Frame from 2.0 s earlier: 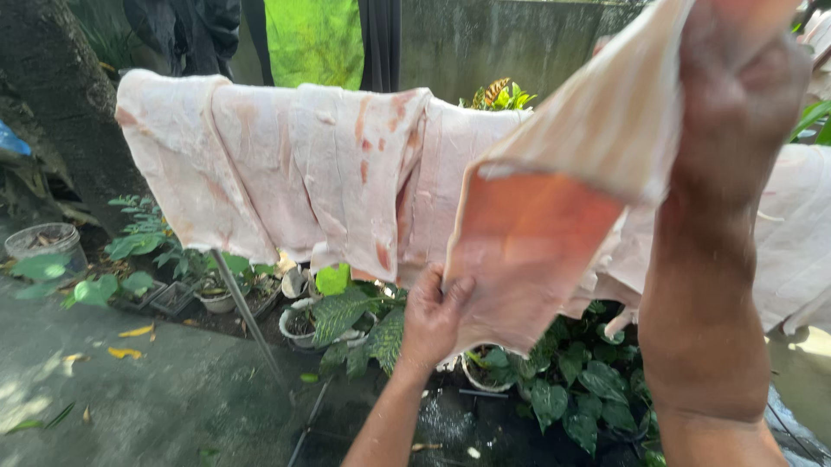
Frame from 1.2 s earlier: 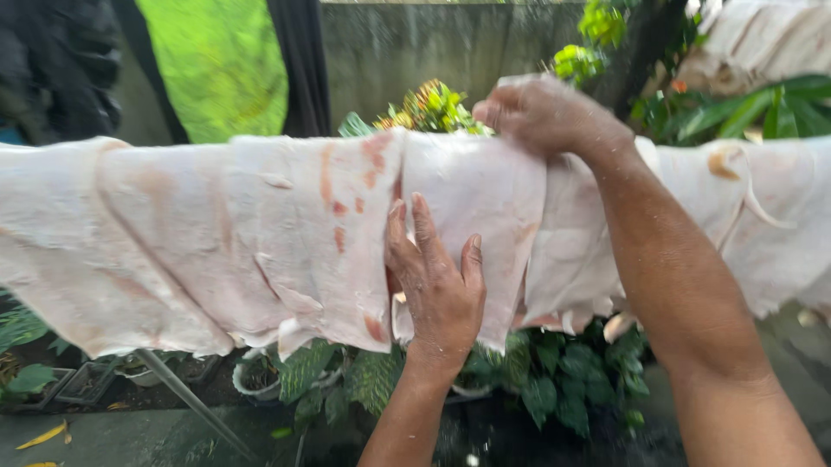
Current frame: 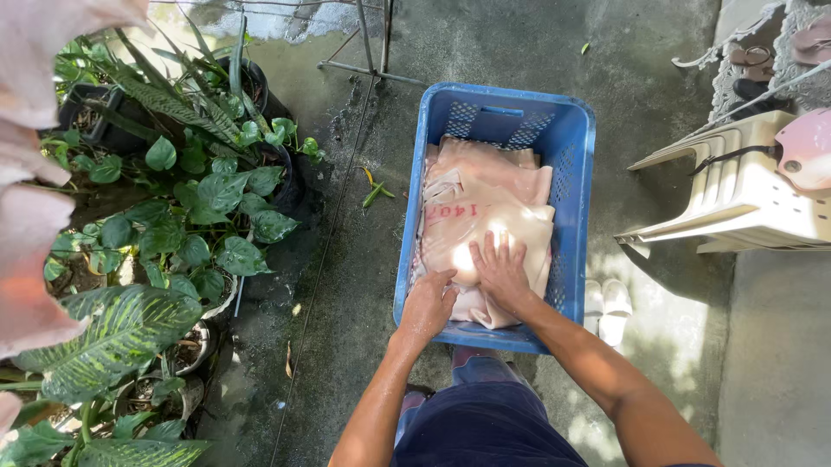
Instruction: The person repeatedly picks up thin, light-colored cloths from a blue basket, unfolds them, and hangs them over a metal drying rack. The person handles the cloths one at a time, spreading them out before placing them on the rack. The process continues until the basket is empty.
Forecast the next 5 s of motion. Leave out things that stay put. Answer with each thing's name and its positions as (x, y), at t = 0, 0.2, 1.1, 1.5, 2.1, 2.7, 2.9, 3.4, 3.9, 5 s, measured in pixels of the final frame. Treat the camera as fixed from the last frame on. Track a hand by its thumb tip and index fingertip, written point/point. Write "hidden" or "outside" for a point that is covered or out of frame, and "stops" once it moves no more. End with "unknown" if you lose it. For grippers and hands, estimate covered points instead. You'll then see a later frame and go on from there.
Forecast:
small whitish sheet: (465, 296) (467, 285) (481, 224) (433, 251) (432, 272) (471, 282) (502, 270) (502, 252) stops
pale sheet with red 140 stamp: (483, 223) (483, 223) (483, 223) (483, 223) (486, 198) (549, 149) (556, 167) (588, 35) outside outside
left hand: (454, 290)/(453, 272) (454, 284)/(451, 267) (420, 265)/(419, 225) (408, 268)/(406, 255) (413, 283)/(402, 268) (463, 288)/(437, 287) (491, 262)/(446, 276) (526, 122)/(512, 112) outside outside
right hand: (480, 277)/(474, 240) (490, 265)/(492, 235) (537, 240)/(501, 174) (491, 234)/(490, 214) (473, 253)/(459, 230) (529, 118)/(510, 108) (546, 142)/(522, 132) outside outside outside

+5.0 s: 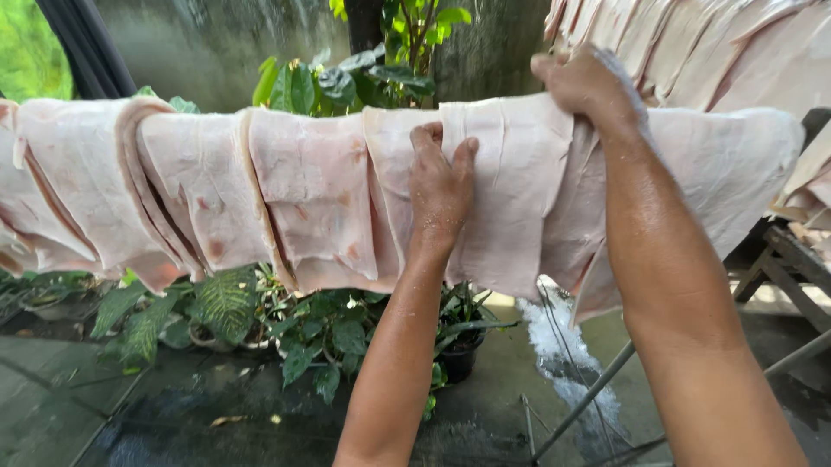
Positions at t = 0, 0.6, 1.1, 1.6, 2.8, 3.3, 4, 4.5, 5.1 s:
pale sheet with red 140 stamp: (506, 188) (405, 203) stops
long pale sheet with smooth tan back: hidden hidden outside outside outside (376, 245) (406, 172) (400, 185) (400, 185)
left hand: (469, 142)/(438, 128) (366, 217)/(326, 194) outside outside outside (335, 321)/(333, 308) (372, 166)/(365, 166) (341, 225)/(316, 200) outside
right hand: (537, 62)/(557, 68) (463, 125)/(459, 126) outside outside outside/(199, 442) (414, 107)/(474, 43) (389, 76)/(409, 93) (344, 133)/(350, 117) outside

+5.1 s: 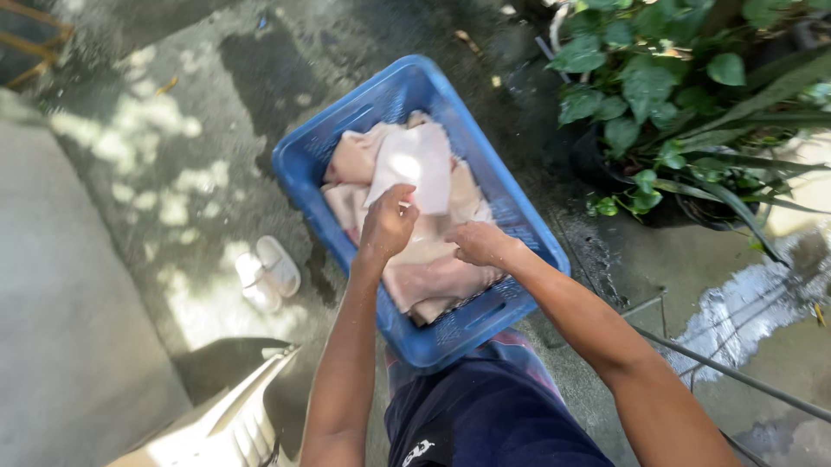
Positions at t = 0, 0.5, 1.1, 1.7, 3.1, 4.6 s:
pale sheet with ragged edge: (426, 240) (351, 225) (234, 303) hidden outside hidden
wide pinkish sheet: hidden (413, 280) (413, 280) (413, 280) hidden (419, 230)
left hand: (414, 207)/(413, 186) (387, 265)/(388, 239) (441, 256)/(397, 187) (666, 270)/(648, 174) outside (411, 262)/(401, 241)
right hand: (459, 257)/(450, 242) (450, 243)/(444, 215) (461, 238)/(455, 213) unknown

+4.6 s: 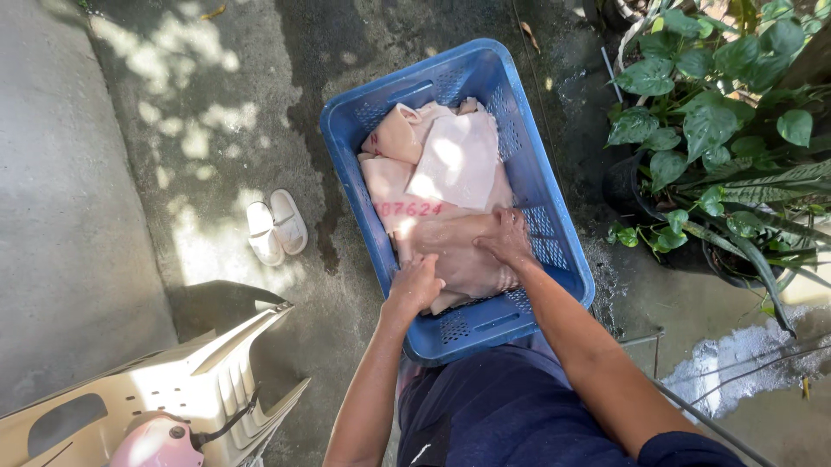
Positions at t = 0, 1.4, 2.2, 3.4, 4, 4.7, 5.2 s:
wide pinkish sheet: (461, 250) outside outside hidden hidden hidden hidden
long whitish sheet with red stamp: hidden hidden hidden (685, 297) (510, 209) (515, 207) (697, 244)
left hand: (441, 281)/(432, 255) outside unknown

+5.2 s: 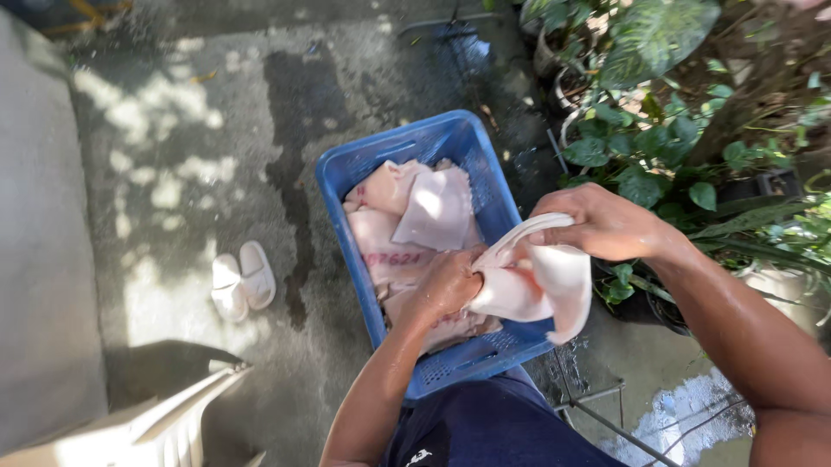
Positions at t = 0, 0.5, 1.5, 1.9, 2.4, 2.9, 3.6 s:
long whitish sheet with red stamp: (526, 279) (612, 285) outside outside outside stops
pink sheet with red 23042 stamp: (454, 327) (454, 327) (454, 327) (454, 327) (454, 327) (441, 325) (423, 309)
left hand: (482, 273)/(493, 259) (581, 312)/(582, 265) outside outside (689, 243)/(695, 200) (418, 317)/(418, 309) (421, 344)/(408, 309)
right hand: (532, 241)/(529, 234) (816, 274)/(818, 238) outside outside (737, 295)/(739, 268) (455, 328)/(445, 304) (437, 280)/(445, 268)

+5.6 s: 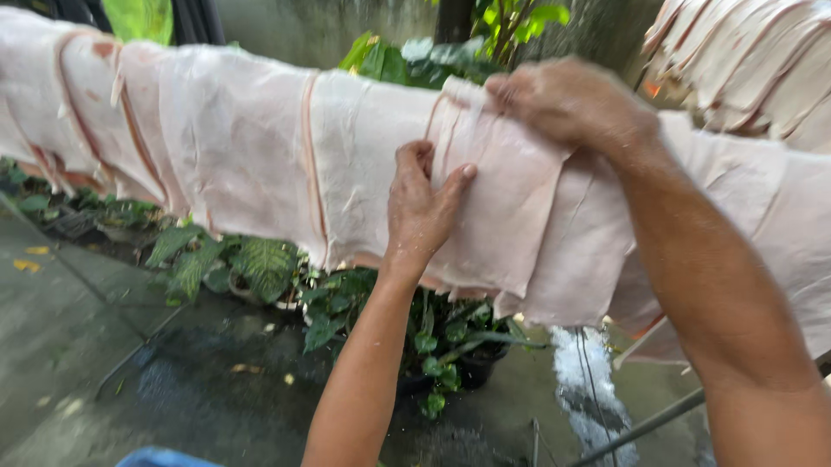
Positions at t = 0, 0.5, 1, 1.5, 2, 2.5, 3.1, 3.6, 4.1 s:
long pink sheet with peach back: hidden hidden outside outside outside outside (600, 322) (649, 200) (635, 259)
left hand: (468, 174)/(426, 152) (347, 376)/(322, 342) outside outside outside outside (504, 341)/(505, 322) (625, 172)/(594, 123) (615, 199)/(611, 159)
right hand: (488, 104)/(497, 91) (335, 404)/(324, 389) outside outside outside outside outside/(783, 232) outside (621, 105)/(643, 116)

